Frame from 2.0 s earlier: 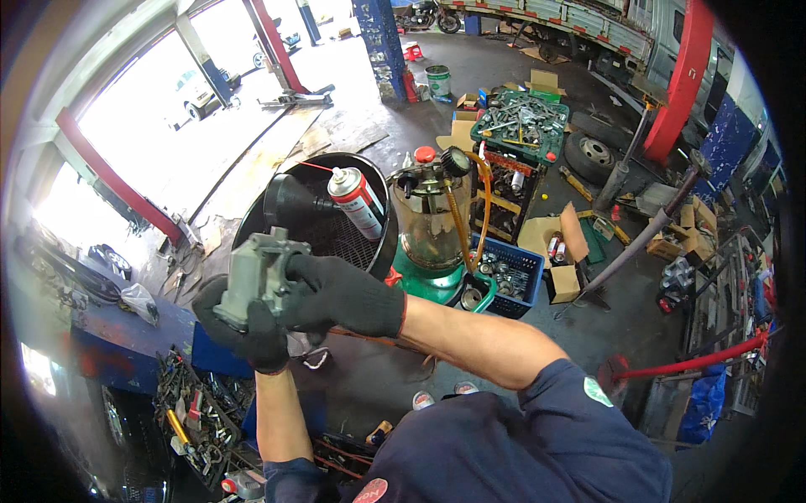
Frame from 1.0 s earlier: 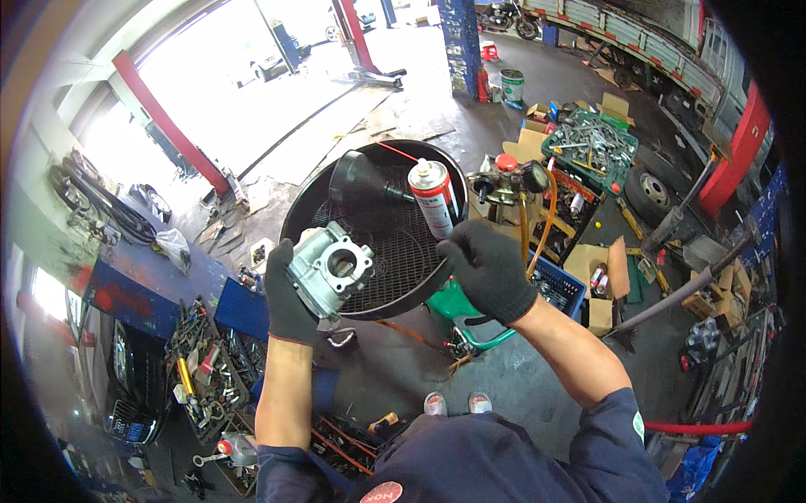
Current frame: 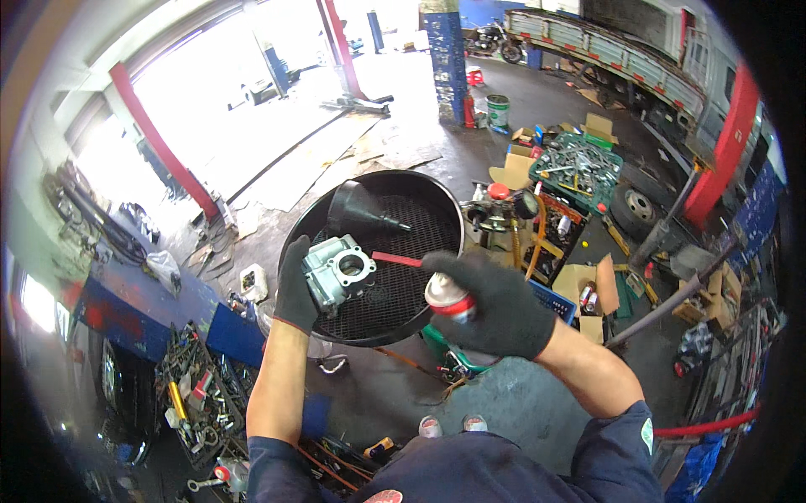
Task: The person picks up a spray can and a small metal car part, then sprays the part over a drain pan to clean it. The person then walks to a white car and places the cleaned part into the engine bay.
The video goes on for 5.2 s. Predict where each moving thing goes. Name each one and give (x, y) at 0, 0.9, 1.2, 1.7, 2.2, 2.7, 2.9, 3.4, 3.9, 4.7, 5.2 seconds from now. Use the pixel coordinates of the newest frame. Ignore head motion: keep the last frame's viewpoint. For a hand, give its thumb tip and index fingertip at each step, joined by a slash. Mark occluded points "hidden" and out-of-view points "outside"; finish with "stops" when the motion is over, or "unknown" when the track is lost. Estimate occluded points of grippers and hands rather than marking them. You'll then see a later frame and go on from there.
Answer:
silver metal throttle body: (338, 273) (344, 265) (344, 266) (343, 262) (340, 261) (338, 259) (339, 257) (344, 255) (343, 260) (349, 265) (356, 266)
red and white spray can with straw: (458, 308) (426, 318) (424, 315) (420, 314) (434, 322) (427, 320) (427, 315) (433, 321) (439, 324) (431, 319) (445, 328)
left hand: (301, 237)/(338, 239) (313, 238)/(342, 238) (316, 237)/(332, 236) (316, 234)/(323, 244) (324, 245)/(310, 243) (331, 253)/(311, 241) (331, 252)/(311, 239) (346, 264)/(327, 244) (335, 255)/(313, 243) (339, 255)/(321, 247) (335, 248)/(327, 248)
right hand: (436, 318)/(423, 258) (411, 321)/(398, 270) (408, 321)/(393, 270) (402, 317)/(389, 268) (406, 316)/(397, 265) (402, 314)/(386, 261) (402, 310)/(388, 257) (404, 309)/(397, 259) (413, 319)/(406, 266) (408, 315)/(391, 269) (419, 319)/(408, 269)

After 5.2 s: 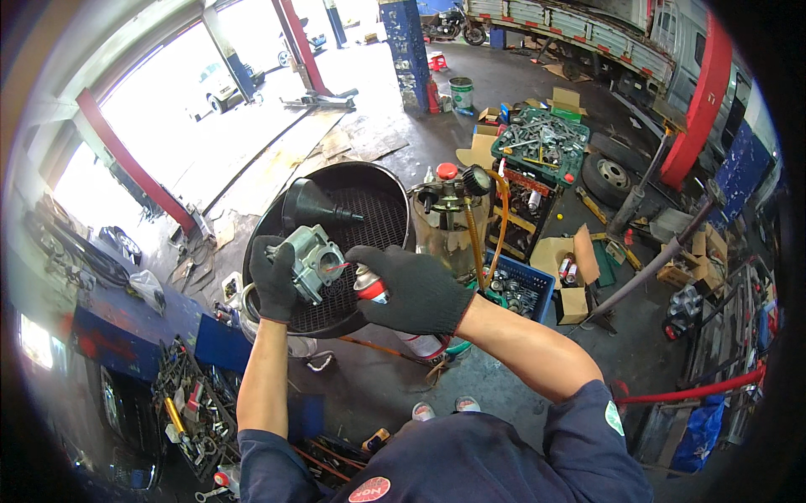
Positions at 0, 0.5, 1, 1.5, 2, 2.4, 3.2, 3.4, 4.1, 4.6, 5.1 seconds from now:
silver metal throttle body: (311, 260) (314, 265) (314, 264) (316, 262) (308, 268) (304, 272) (298, 275) (297, 277) (301, 273) stops
red and white spray can with straw: (397, 312) (391, 314) (387, 309) (391, 316) (400, 324) (387, 329) (388, 329) (386, 329) (378, 325) (373, 313) (397, 324)
left hand: (288, 245)/(282, 246) (280, 241)/(288, 250) (280, 243)/(296, 241) (280, 243)/(301, 237) (268, 248)/(302, 237) (260, 252)/(296, 239) (259, 256)/(300, 239) (259, 260)/(302, 241) (263, 252)/(294, 244) (259, 246)/(292, 238) (278, 253)/(272, 258)
right hand: (368, 306)/(352, 257) (369, 316)/(354, 269) (366, 308)/(350, 263) (363, 311)/(345, 259) (366, 320)/(355, 267) (360, 334)/(342, 282) (363, 333)/(344, 278) (361, 333)/(341, 277) (360, 327)/(337, 279) (353, 317)/(333, 268) (369, 322)/(357, 266)

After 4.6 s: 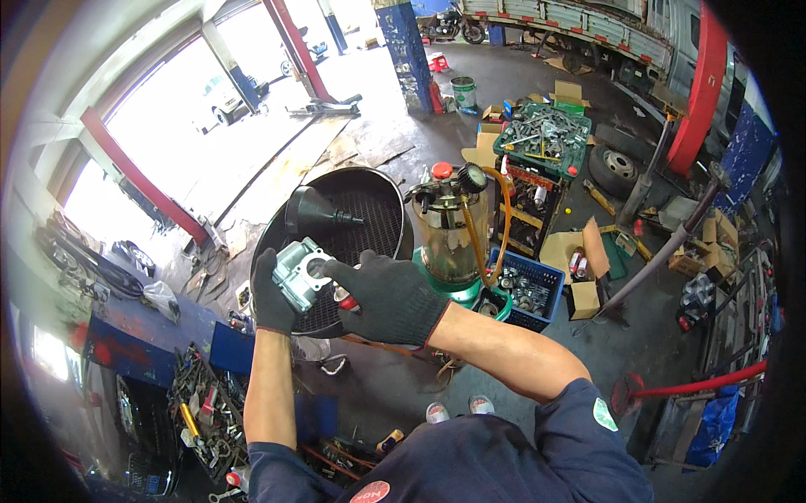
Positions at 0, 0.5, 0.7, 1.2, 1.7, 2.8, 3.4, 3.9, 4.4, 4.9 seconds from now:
silver metal throttle body: (302, 272) (304, 271) (304, 272) (302, 274) (306, 273) (278, 289) (251, 326) (261, 426) outside outside
red and white spray can with straw: (368, 309) (395, 319) (390, 322) (383, 319) (386, 313) (438, 342) (423, 355) (432, 382) (442, 427) outside
left hand: (263, 251)/(294, 243) (280, 257)/(276, 262) (286, 263)/(275, 262) (291, 269)/(275, 262) (292, 268)/(277, 260) (278, 339)/(287, 334) (249, 366)/(255, 364) (278, 460)/(279, 459) outside outside
right hand: (349, 314)/(328, 268) (364, 319)/(351, 266) (359, 320)/(342, 271) (354, 318)/(332, 275) (360, 324)/(339, 275) (404, 342)/(400, 288) (387, 363)/(383, 303) (413, 398)/(388, 353) (434, 455)/(387, 426) outside

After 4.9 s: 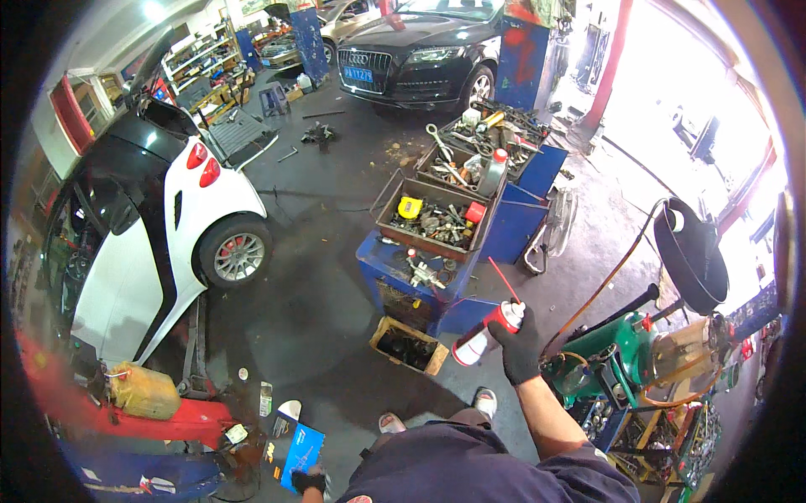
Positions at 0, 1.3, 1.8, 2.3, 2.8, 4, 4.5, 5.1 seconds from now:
silver metal throttle body: (316, 475) (235, 264) (267, 168) (285, 107) (305, 85) (250, 92) (227, 114) (217, 134)
red and white spray can with straw: (487, 334) (452, 255) (467, 283) hidden hidden hidden hidden hidden
LED bar work light: hidden hidden hidden hidden hidden (213, 106) (203, 150) (199, 177)
left hand: (326, 451)/(307, 450) (240, 266)/(238, 259) (257, 164)/(265, 166) (282, 108)/(277, 105) (305, 92)/(304, 84) (261, 88)/(252, 99) (220, 162)/(213, 168) (219, 177)/(213, 179)
right hand: (490, 325)/(508, 307) (418, 236)/(437, 218) (425, 324)/(441, 333) (392, 234)/(400, 233) (365, 110)/(366, 116) (253, 88)/(249, 88) (229, 111)/(223, 112) (218, 131)/(214, 133)

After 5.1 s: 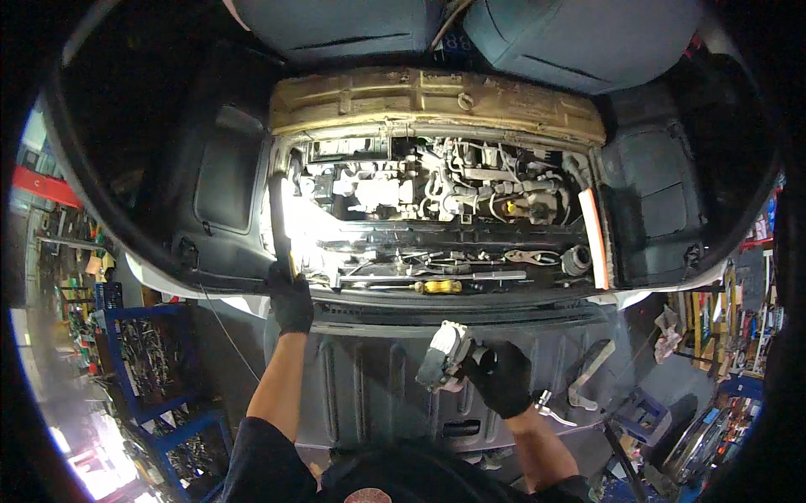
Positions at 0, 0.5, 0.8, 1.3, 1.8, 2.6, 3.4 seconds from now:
silver metal throttle body: (448, 357) (454, 345) (444, 337) (450, 281) (415, 252) (417, 181) (426, 165)
LED bar work light: (280, 226) (278, 179) (291, 172) stops
left hand: (297, 276)/(281, 260) (290, 208)/(273, 194) (299, 211)/(284, 201) (334, 219)/(316, 206) (405, 266)/(392, 230) (414, 192)/(421, 189) (419, 169)/(424, 171)
right hand: (460, 365)/(479, 348) (465, 351)/(483, 340) (457, 343)/(473, 330) (468, 286)/(482, 273) (427, 263)/(430, 231) (431, 210)/(444, 192) (432, 171)/(436, 150)

